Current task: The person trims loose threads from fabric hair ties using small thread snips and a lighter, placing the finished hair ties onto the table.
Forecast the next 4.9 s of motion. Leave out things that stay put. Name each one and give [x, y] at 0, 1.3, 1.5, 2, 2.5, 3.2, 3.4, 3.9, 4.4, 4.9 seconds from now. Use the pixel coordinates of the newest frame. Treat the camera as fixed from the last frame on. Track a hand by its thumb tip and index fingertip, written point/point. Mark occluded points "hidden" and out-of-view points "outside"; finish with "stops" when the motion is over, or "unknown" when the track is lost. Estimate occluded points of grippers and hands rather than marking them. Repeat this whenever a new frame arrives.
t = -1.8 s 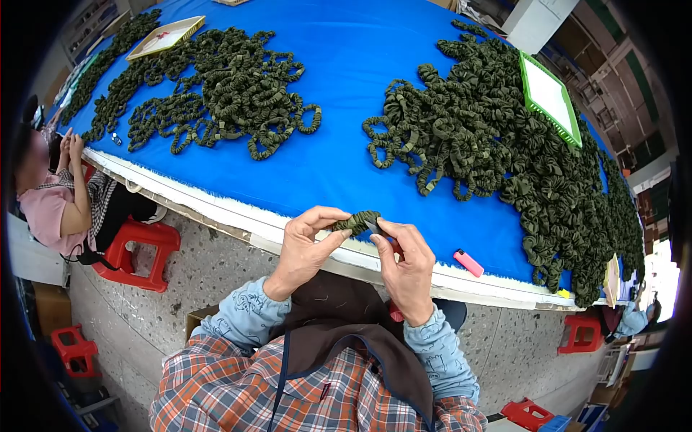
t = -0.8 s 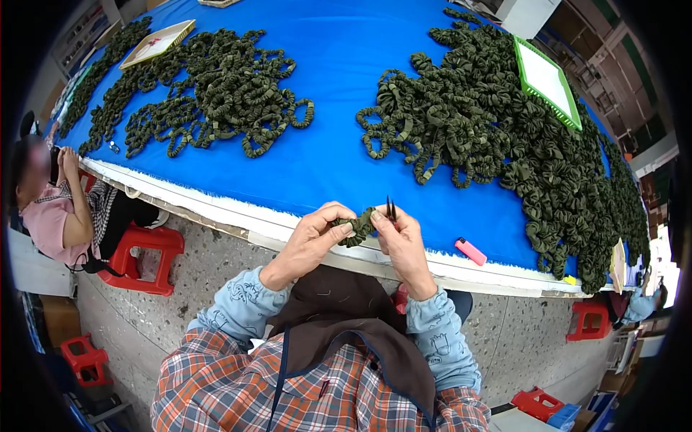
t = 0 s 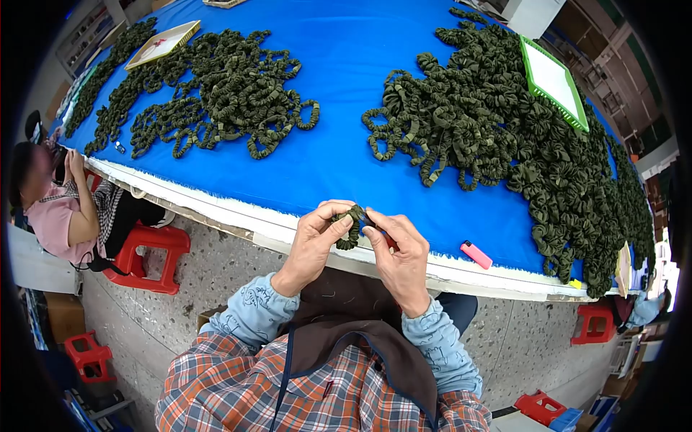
red-handled thread snips: [381, 234] [382, 233] [384, 214] [411, 224] [381, 267] [402, 228] [389, 226] [379, 172] [404, 212] [391, 182]
dark green hair tie: [349, 227] [348, 226] [353, 223] [365, 226] [348, 233] [362, 240] [356, 234] [305, 183] [264, 142] [264, 142]
dark green hair tie: hidden hidden hidden hidden hidden hidden [381, 146] [377, 158] [399, 195] hidden
dark green hair tie: hidden hidden hidden hidden hidden hidden [376, 119] [376, 119] [382, 122] [365, 170]
left hand: [349, 220]/[356, 213] [348, 220]/[356, 214] [347, 219]/[356, 214] [339, 226]/[343, 223] [338, 237]/[331, 210] [349, 247]/[350, 206] [341, 234]/[347, 202] [291, 145]/[295, 123] [369, 117]/[371, 111] [358, 164]/[361, 160]
right hand: [367, 232]/[367, 210] [366, 229]/[366, 212] [375, 222]/[376, 205] [378, 230]/[381, 218] [366, 251]/[369, 244] [374, 227]/[372, 223] [369, 229]/[366, 223] [375, 176]/[377, 166] [400, 219]/[403, 205] [378, 182]/[382, 168]

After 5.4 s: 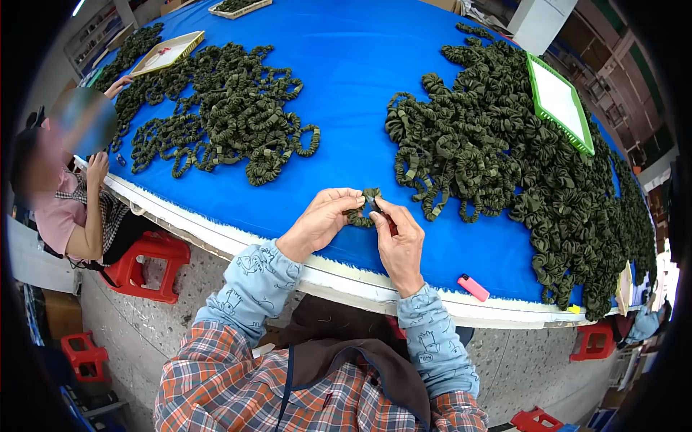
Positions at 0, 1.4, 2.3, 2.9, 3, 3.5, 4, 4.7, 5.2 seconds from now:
red-handled thread snips: [386, 219] [413, 223] [403, 250] [413, 264] [416, 270] [432, 261] [436, 278] [430, 266] [431, 257]
dark green hair tie: [362, 207] [395, 227] [366, 232] [371, 234] [372, 236] [406, 252] [393, 250] [393, 266] [393, 270]
left hand: [360, 198]/[365, 199] [376, 224]/[383, 217] [376, 245]/[377, 235] [380, 251]/[381, 241] [382, 254]/[382, 243] [399, 270]/[402, 259] [392, 264]/[396, 257] [396, 263]/[400, 258] [391, 267]/[398, 262]
right hand: [375, 217]/[377, 201] [400, 223]/[397, 209] [390, 246]/[392, 231] [400, 262]/[407, 250] [403, 266]/[410, 252] [412, 262]/[415, 244] [419, 273]/[422, 264] [413, 266]/[411, 260] [415, 257]/[409, 265]

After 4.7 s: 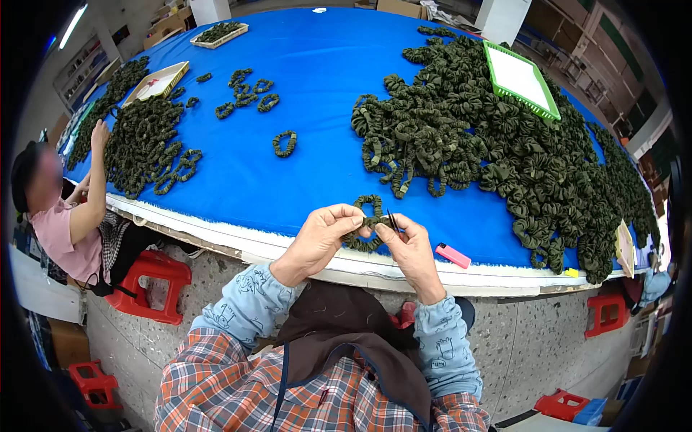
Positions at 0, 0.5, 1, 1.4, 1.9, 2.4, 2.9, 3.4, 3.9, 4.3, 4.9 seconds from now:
red-handled thread snips: [395, 226] [394, 218] [392, 219] [366, 237] [396, 229] [388, 252] [385, 251] [388, 258] [313, 138] [299, 179] hidden
dark green hair tie: [364, 234] [366, 240] [353, 227] [347, 232] [337, 227] [210, 145] [210, 145] [210, 145] [210, 145] [210, 145] hidden
dark green hair tie: [242, 90] [242, 90] [242, 90] [242, 90] [242, 90] [242, 90] [242, 90] [242, 88] [261, 109] [242, 135] hidden
small bunch of dark green hair ties: [249, 95] [249, 95] [249, 95] [249, 95] [249, 95] [249, 95] [249, 95] [249, 95] [249, 95] [249, 95] [227, 95]
left hand: [361, 223]/[364, 219] [358, 229]/[364, 226] [355, 233]/[359, 228] [351, 237]/[356, 232] [339, 223]/[342, 220] [288, 154]/[288, 134] [236, 94]/[237, 93] [241, 91]/[241, 94] [255, 118]/[257, 120] [240, 146]/[240, 145] [254, 89]/[245, 85]
right hand: [379, 227]/[376, 222] [379, 219]/[376, 229] [377, 216]/[367, 219] [364, 229]/[360, 226] [378, 233]/[376, 227] [388, 257]/[383, 238] [389, 257]/[380, 243] [387, 264]/[383, 243] [304, 149]/[303, 144] [293, 191]/[301, 199] [355, 269]/[349, 249]

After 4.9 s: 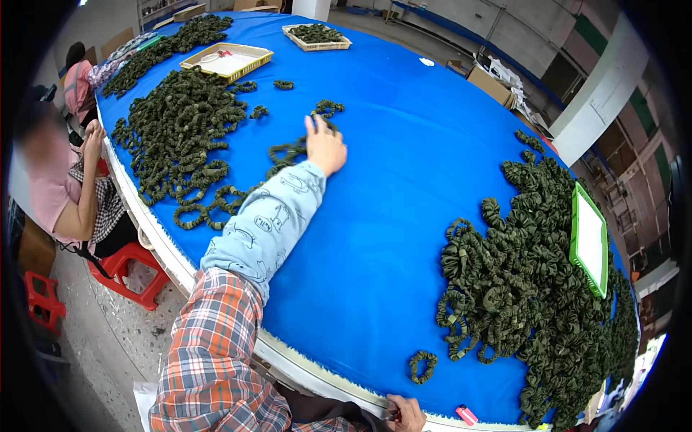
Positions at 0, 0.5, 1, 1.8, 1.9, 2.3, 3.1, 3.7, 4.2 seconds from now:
red-handled thread snips: hidden hidden [460, 353] [490, 408] [500, 410] [504, 409] [512, 406] [502, 399] outside
pink lighter: [467, 415] [467, 415] [467, 415] [486, 396] [481, 398] [481, 398] [466, 393] stops
dark green hair tie: [423, 366] [423, 366] [465, 332] hidden hidden hidden hidden hidden hidden
small bunch of dark green hair ties: [310, 138] [274, 112] [265, 135] [265, 135] [265, 135] [265, 135] [265, 135] [265, 135] hidden
dark green hair tie: hidden hidden hidden hidden hidden [517, 351] [465, 374] [438, 380] [436, 405]
left hand: [344, 143]/[334, 131] [310, 111]/[300, 96] [399, 384]/[424, 353] outside outside [519, 353]/[531, 346] [451, 377]/[453, 378] [427, 395]/[429, 387] [420, 423]/[425, 415]
right hand: [383, 412]/[388, 396] [385, 407]/[393, 394] [457, 350]/[460, 338] [486, 407]/[495, 399] [491, 403]/[500, 395] [509, 383]/[518, 374] [465, 400]/[473, 392] [501, 402]/[505, 394] [431, 430]/[444, 424]

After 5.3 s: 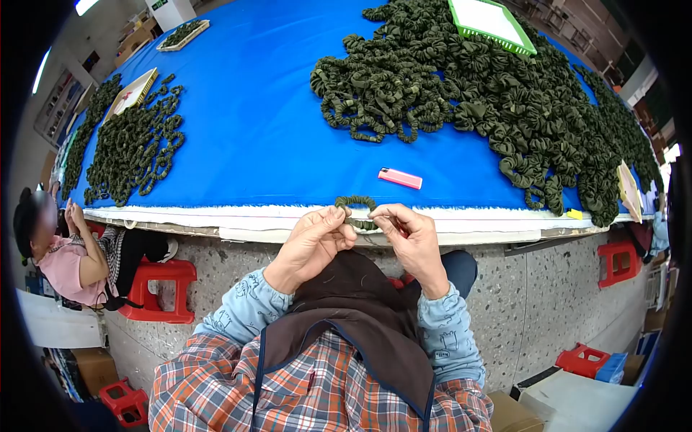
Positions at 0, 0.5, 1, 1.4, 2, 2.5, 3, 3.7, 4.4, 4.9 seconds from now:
red-handled thread snips: [395, 225] [377, 219] [360, 214] [386, 201] [373, 215] [436, 152] [409, 172] [394, 181] [399, 199] [420, 224]
pink lighter: [400, 178] [400, 178] [400, 178] [400, 178] [400, 178] [400, 178] [396, 174] [447, 161] stops
dark green hair tie: [358, 213] [350, 218] [338, 217] [349, 218] [353, 220] [235, 172] [224, 173] stops
dark green hair tie: hidden hidden hidden hidden hidden hidden [386, 147] [366, 173] [385, 188] [402, 206]
left hand: [340, 213]/[348, 211] [324, 204]/[329, 198] [328, 211]/[335, 205] [340, 210]/[343, 206] [350, 209]/[354, 203] [258, 158]/[256, 140] [376, 149]/[381, 144] [362, 178]/[360, 158] [376, 201]/[375, 183] [391, 223]/[391, 204]
right hand: [376, 228]/[373, 212] [361, 222]/[358, 216] [354, 211]/[346, 194] [364, 213]/[367, 193] [365, 214]/[369, 200] [424, 153]/[433, 147] [394, 175]/[397, 169] [373, 185]/[384, 166] [384, 203]/[393, 189] [403, 220]/[412, 206]

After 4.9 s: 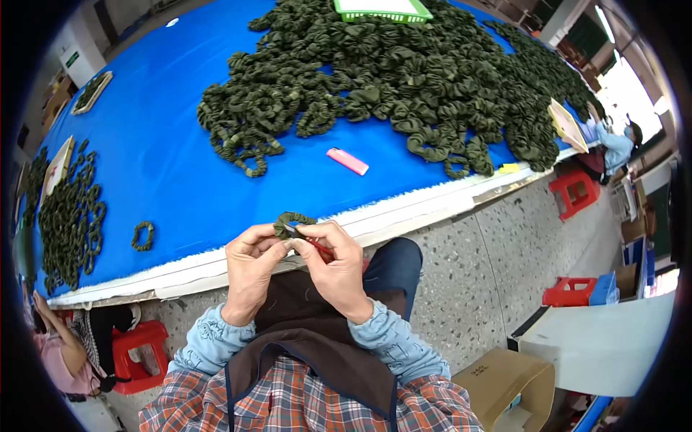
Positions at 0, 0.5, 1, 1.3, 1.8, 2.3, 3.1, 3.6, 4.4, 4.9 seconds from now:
red-handled thread snips: [314, 244] [330, 235] [321, 220] [316, 229] [340, 124] [321, 172] [306, 220] [318, 224] [303, 223] [302, 223]
dark green hair tie: [293, 229] [300, 242] [293, 246] [290, 243] [157, 234] [151, 234] stops
dark green hair tie: hidden hidden hidden hidden [325, 115] [291, 180] [280, 228] stops
left hand: [288, 249]/[283, 230] [291, 239]/[294, 224] [276, 235]/[286, 238] [276, 232]/[286, 237] [156, 221]/[155, 209] [273, 184]/[273, 170] [274, 209]/[282, 205] [270, 210]/[278, 209] stops
right hand: [299, 243]/[303, 226] [314, 236]/[312, 221] [303, 227]/[297, 216] [299, 228]/[294, 219] [326, 122]/[329, 118] [304, 172]/[309, 168] [298, 225]/[293, 204] [306, 225]/[305, 204] [299, 228]/[293, 208] [298, 227]/[294, 209]

